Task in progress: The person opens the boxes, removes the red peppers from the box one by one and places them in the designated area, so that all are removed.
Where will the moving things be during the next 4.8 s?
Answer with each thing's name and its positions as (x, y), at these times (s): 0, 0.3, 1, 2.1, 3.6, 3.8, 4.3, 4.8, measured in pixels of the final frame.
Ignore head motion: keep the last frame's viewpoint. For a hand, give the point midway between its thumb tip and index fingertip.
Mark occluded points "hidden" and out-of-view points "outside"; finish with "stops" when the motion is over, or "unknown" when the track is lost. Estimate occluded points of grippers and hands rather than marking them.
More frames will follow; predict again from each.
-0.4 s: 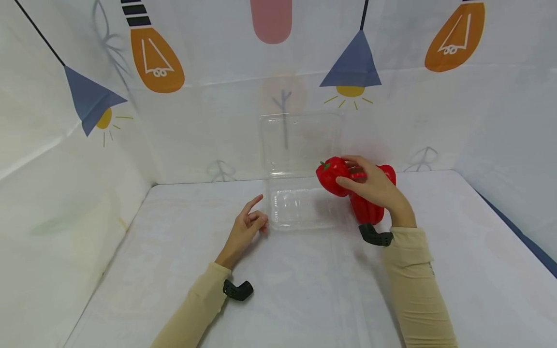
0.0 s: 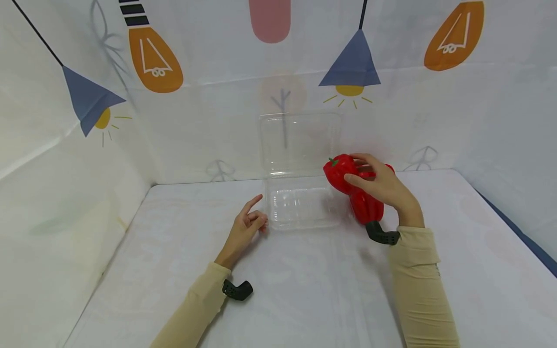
red bell pepper: (342, 173) (347, 172) (358, 174) (383, 181) (402, 197) (402, 200) stops
right hand: (351, 167) (358, 166) (370, 166) (394, 171) (411, 187) (410, 190) (410, 194) (408, 196)

